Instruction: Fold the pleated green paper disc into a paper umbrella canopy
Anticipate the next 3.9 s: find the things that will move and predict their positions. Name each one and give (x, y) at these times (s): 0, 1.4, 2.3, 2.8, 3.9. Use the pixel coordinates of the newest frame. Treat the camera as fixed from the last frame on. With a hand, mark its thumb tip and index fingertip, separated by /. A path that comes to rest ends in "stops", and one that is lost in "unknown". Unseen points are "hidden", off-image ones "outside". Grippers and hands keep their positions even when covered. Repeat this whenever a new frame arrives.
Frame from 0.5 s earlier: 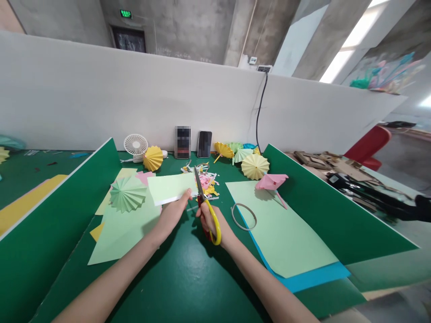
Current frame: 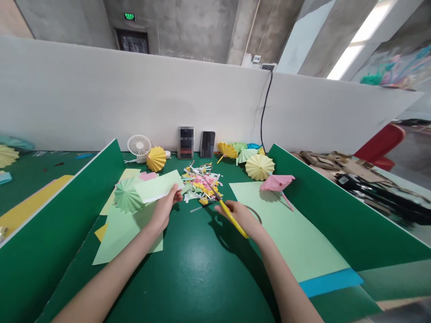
small light green paper rectangle: (160, 187) (197, 206) (200, 206) (204, 207) (184, 201)
scissors with red and yellow handles: (224, 208) (221, 232) stops
left hand: (180, 184)/(180, 190) (183, 213)/(179, 215) (185, 212)/(179, 218) (184, 215)/(180, 222) (190, 219)/(189, 229)
right hand: (214, 209)/(225, 215) (214, 205)/(222, 214) (209, 209)/(209, 204) (212, 210)/(212, 204) (195, 221)/(192, 225)

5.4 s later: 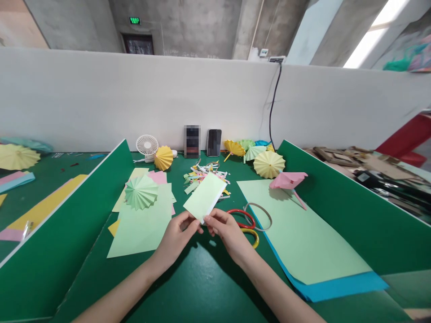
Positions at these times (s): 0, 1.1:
small light green paper rectangle: (205, 197) (194, 192)
left hand: (201, 219)/(204, 223) (198, 217)/(197, 228)

